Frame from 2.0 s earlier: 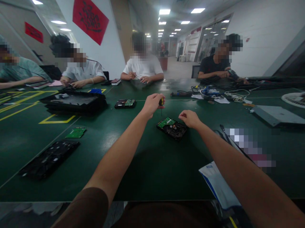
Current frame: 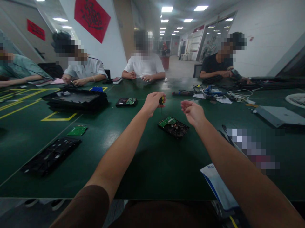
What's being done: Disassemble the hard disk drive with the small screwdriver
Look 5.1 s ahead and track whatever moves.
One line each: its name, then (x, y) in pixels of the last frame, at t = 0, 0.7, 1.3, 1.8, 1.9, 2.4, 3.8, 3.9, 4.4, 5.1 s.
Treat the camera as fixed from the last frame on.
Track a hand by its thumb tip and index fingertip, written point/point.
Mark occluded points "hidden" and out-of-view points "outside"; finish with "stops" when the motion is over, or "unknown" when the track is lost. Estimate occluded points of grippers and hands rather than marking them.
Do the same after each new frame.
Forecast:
small black and yellow screwdriver: (162, 104) (162, 104) (164, 105) stops
left hand: (164, 92)/(166, 96) (165, 92)/(167, 96) (169, 93)/(168, 98) (171, 93)/(171, 99) (171, 93)/(171, 99) (171, 94)/(171, 100) (172, 95)/(172, 101) (172, 95)/(173, 101) (171, 97)/(173, 100) (168, 97)/(169, 100)
right hand: (185, 108)/(185, 103) (174, 117)/(173, 115) (167, 133)/(168, 122) (169, 134)/(168, 122) stops

